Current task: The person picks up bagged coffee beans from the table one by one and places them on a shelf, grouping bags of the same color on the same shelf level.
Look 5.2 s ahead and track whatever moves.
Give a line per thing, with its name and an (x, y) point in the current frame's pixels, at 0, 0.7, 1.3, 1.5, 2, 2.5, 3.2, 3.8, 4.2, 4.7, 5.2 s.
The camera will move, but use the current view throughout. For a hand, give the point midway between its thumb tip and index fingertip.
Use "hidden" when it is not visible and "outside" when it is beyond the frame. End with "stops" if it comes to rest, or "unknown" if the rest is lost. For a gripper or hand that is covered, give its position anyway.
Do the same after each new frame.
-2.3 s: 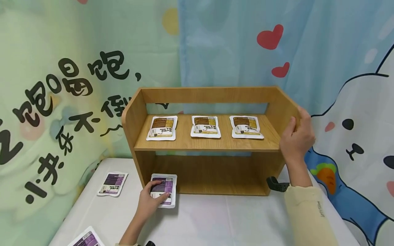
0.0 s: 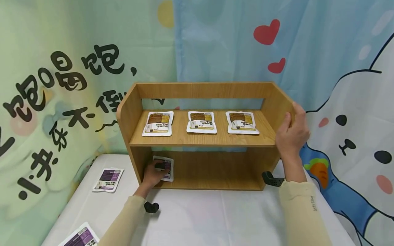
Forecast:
purple and white coffee bag: (108, 180) (108, 180) (108, 180) (108, 180) (108, 180) (108, 180) (110, 181) (109, 182) (109, 187) (114, 192) (126, 204)
left hand: (180, 163) (181, 163) (181, 163) (182, 164) (171, 181) (140, 183) (128, 170) (130, 172) (132, 177) (136, 185) (148, 198)

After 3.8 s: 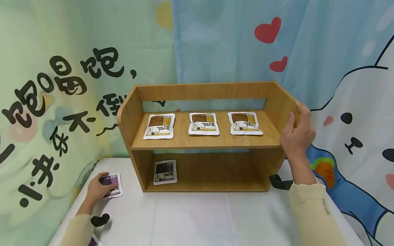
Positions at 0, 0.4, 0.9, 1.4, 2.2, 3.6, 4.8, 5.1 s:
purple and white coffee bag: (111, 186) (112, 191) (116, 196) (128, 208) (178, 196) (202, 167) (203, 170) (202, 171)
left hand: (132, 175) (134, 180) (138, 188) (151, 201) (197, 190) (219, 165) (219, 167) (219, 168)

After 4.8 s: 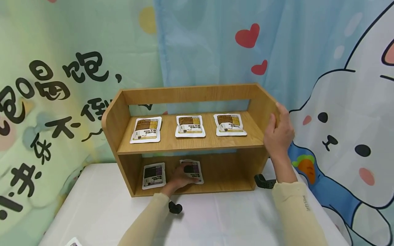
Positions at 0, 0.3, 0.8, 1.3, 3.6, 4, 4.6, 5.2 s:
purple and white coffee bag: (73, 243) (73, 243) (73, 243) (73, 243) hidden (105, 235) (141, 221) (172, 198)

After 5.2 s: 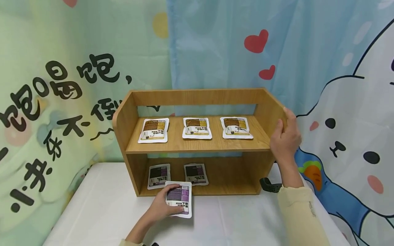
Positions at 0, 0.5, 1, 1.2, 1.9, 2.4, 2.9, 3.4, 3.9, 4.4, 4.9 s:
purple and white coffee bag: (178, 199) (195, 189) (209, 183) (214, 181) (224, 175) (226, 174) (226, 172) (229, 174) (229, 174) (229, 175) hidden
left hand: (196, 191) (211, 182) (225, 178) (229, 176) (239, 169) stops

